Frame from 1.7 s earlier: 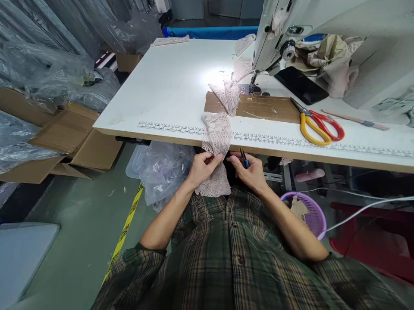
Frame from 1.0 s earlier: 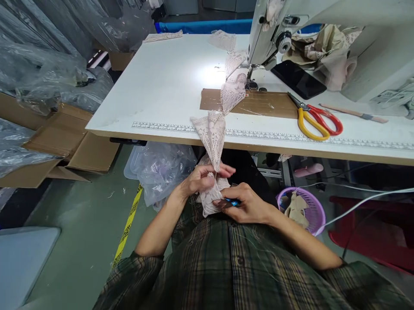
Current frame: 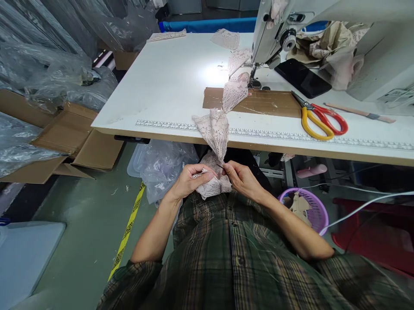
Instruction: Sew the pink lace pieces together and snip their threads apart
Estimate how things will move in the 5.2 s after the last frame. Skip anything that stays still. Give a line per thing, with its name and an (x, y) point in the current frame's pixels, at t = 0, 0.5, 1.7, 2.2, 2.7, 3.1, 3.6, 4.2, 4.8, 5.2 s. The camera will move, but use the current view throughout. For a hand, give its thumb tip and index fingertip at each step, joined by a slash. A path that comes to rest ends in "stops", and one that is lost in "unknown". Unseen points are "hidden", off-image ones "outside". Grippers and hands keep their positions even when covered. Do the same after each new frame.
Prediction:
blue thread snips: (224, 176) (226, 178) (236, 181) (214, 161) (224, 171) (232, 175) (231, 166) (230, 196) (219, 166) (215, 175)
pink lace piece: (214, 131) (214, 131) (215, 186) (211, 182) (208, 182) (211, 178) (208, 167) hidden hidden hidden
pink lace piece: (235, 92) (235, 92) (235, 92) (235, 92) (235, 92) (235, 92) (234, 153) (211, 198) (215, 187) (213, 189)
pink lace piece: (239, 59) (239, 59) (239, 59) (239, 59) (239, 59) (239, 59) (235, 105) (227, 134) (227, 131) (227, 131)
left hand: (216, 177)/(215, 179) (217, 173)/(217, 175) (214, 176)/(214, 169) (211, 170)/(214, 171) (213, 170)/(212, 175) (217, 159)/(213, 153) (230, 197)/(221, 202) (215, 181)/(222, 178) (216, 179)/(215, 181) (217, 179)/(212, 182)
right hand: (223, 167)/(223, 179) (215, 186)/(220, 184) (226, 185)/(224, 188) (215, 162)/(217, 175) (213, 179)/(218, 180) (222, 177)/(229, 177) (221, 167)/(226, 164) (221, 199)/(213, 196) (219, 167)/(223, 179) (216, 173)/(224, 184)

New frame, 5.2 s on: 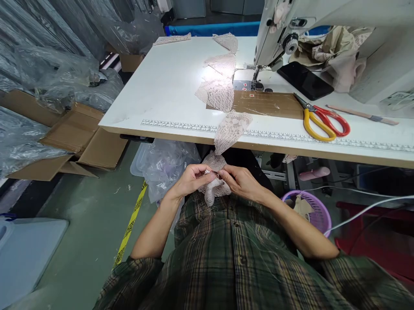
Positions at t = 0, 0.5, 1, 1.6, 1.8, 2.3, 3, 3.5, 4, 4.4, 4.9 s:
blue thread snips: (217, 174) (232, 176) (241, 165) (236, 192) (241, 183) (232, 176) (222, 167) (243, 166) (237, 179) (238, 192) (221, 159)
pink lace piece: (215, 187) (213, 179) (209, 163) hidden hidden hidden hidden hidden hidden hidden hidden
pink lace piece: (230, 130) (230, 130) (243, 149) (217, 191) (223, 190) (218, 183) (216, 184) (217, 180) (211, 186) hidden hidden
pink lace piece: (217, 95) (217, 95) (217, 95) (215, 135) (216, 131) (216, 131) (216, 131) (216, 131) (211, 150) (217, 178) (217, 175)
left hand: (219, 177)/(214, 181) (220, 165)/(215, 157) (232, 185)/(225, 190) (223, 177)/(229, 176) (225, 178)/(223, 177) (220, 173)/(220, 174) (218, 173)/(218, 176) (219, 173)/(220, 160) (181, 150)/(214, 152) (222, 170)/(222, 160) (221, 163)/(218, 165)
right hand: (219, 172)/(225, 183) (221, 181)/(229, 181) (227, 168)/(234, 162) (230, 196)/(227, 190) (232, 185)/(232, 183) (226, 164)/(227, 176) (220, 170)/(224, 179) (229, 166)/(233, 164) (218, 182)/(226, 190) (228, 200)/(223, 199) (222, 158)/(227, 170)

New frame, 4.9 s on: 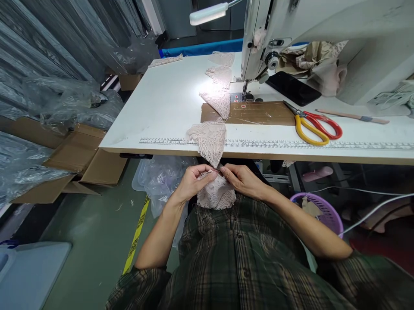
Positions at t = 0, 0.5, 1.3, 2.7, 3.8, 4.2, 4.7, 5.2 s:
blue thread snips: (219, 171) (233, 191) (243, 167) (218, 178) (237, 198) (241, 188) (220, 168) (228, 177)
pink lace piece: (209, 140) (209, 140) (220, 175) (214, 196) hidden hidden hidden hidden
pink lace piece: (218, 103) (218, 103) (218, 103) (218, 103) (210, 176) (215, 192) (214, 187) (212, 190)
left hand: (219, 176)/(217, 177) (219, 179)/(218, 177) (224, 192)/(216, 180) (219, 184)/(217, 187) (186, 174)/(221, 166) (222, 178)/(220, 174) (218, 173)/(217, 174) (217, 173)/(217, 175)
right hand: (220, 170)/(227, 181) (221, 198)/(229, 193) (226, 169)/(226, 172) (219, 178)/(224, 189) (218, 208)/(232, 212) (228, 194)/(229, 197) (223, 168)/(224, 179) (217, 186)/(223, 185)

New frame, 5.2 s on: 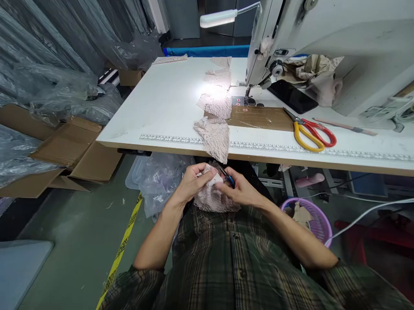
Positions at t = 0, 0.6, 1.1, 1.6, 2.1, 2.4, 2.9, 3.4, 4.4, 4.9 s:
blue thread snips: (228, 177) (250, 169) (242, 179) (231, 185) (221, 175) (219, 181) (231, 192) (245, 176) (225, 181) (219, 178)
pink lace piece: (212, 189) (218, 200) hidden hidden hidden hidden hidden hidden hidden hidden
pink lace piece: (214, 139) (216, 140) (219, 185) (220, 196) (217, 195) (217, 196) (215, 199) (221, 205) hidden hidden
pink lace piece: (217, 105) (217, 105) (217, 105) (217, 105) (217, 105) (217, 105) (217, 105) (210, 151) (217, 196) (215, 195)
left hand: (218, 173)/(217, 175) (230, 161)/(227, 173) (217, 183)/(209, 169) (222, 189)/(220, 188) (218, 184)/(219, 186) (219, 185)/(217, 188) (218, 182)/(219, 183) (227, 179)/(220, 186) (219, 184)/(219, 183) (216, 183)/(216, 184)
right hand: (217, 186)/(223, 186) (236, 168)/(234, 172) (226, 182)/(230, 188) (233, 184)/(229, 195) (222, 176)/(223, 188) (220, 180)/(225, 192) (219, 201)/(228, 199) (232, 178)/(233, 176) (228, 181)/(233, 193) (219, 177)/(222, 188)

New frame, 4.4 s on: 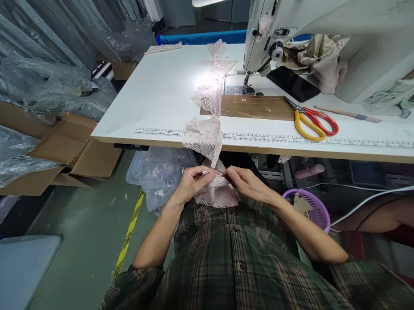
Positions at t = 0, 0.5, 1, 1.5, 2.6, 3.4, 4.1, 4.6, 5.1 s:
blue thread snips: (223, 173) (217, 171) (228, 185) (243, 173) (219, 170) (227, 181) (244, 167) (236, 186) (223, 173)
pink lace piece: (205, 138) (205, 138) (205, 138) (205, 137) (215, 190) (211, 189) hidden hidden hidden
pink lace piece: (209, 98) (209, 98) (209, 98) (209, 98) (209, 98) (209, 98) (212, 149) (216, 192) (217, 191)
pink lace piece: hidden hidden hidden hidden (223, 100) (223, 100) (223, 100) (224, 139) (222, 136)
left hand: (217, 177)/(217, 176) (213, 175)/(214, 177) (214, 174)/(214, 176) (222, 165)/(215, 173) (218, 177)/(218, 176) (217, 174)/(217, 176) (229, 180)/(221, 191) (218, 177)/(224, 169) (220, 180)/(218, 181)
right hand: (226, 173)/(231, 185) (216, 169)/(221, 181) (215, 195)/(224, 192) (228, 176)/(233, 173) (223, 169)/(223, 184) (214, 188)/(224, 189) (227, 170)/(233, 167) (225, 188)/(222, 187) (226, 173)/(226, 185)

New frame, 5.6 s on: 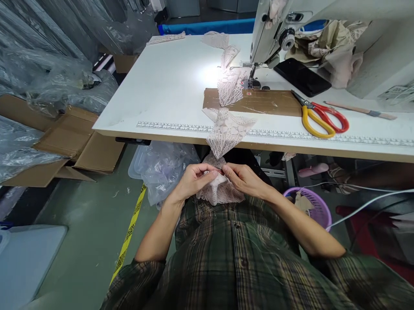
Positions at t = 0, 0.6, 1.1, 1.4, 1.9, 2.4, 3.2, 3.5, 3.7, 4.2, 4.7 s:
blue thread snips: (220, 171) (238, 181) (269, 162) (258, 164) (238, 175) (243, 186) (226, 169) (220, 170) (228, 174) (248, 178) (245, 168)
pink lace piece: (217, 186) (218, 185) (227, 195) hidden hidden hidden hidden hidden hidden hidden hidden
pink lace piece: (226, 131) (226, 131) (230, 160) (222, 178) (218, 174) (222, 194) (218, 186) (216, 186) (213, 186) (219, 181) (220, 183)
pink lace piece: (231, 87) (231, 87) (232, 99) (233, 129) stops
left hand: (220, 174)/(219, 177) (220, 167)/(218, 164) (225, 184)/(220, 187) (207, 186)/(207, 190) (228, 210)/(230, 208) (227, 180)/(227, 179) (218, 173)/(219, 174) (219, 172)/(217, 176) (219, 171)/(219, 173) (219, 177)/(208, 159) (215, 183)/(208, 182)
right hand: (221, 169)/(225, 181) (227, 187)/(234, 183) (254, 160)/(255, 168) (243, 163)/(244, 173) (224, 176)/(231, 181) (228, 189)/(229, 192) (225, 166)/(223, 179) (218, 167)/(225, 180) (216, 182)/(223, 183) (238, 178)/(240, 176) (237, 166)/(237, 172)

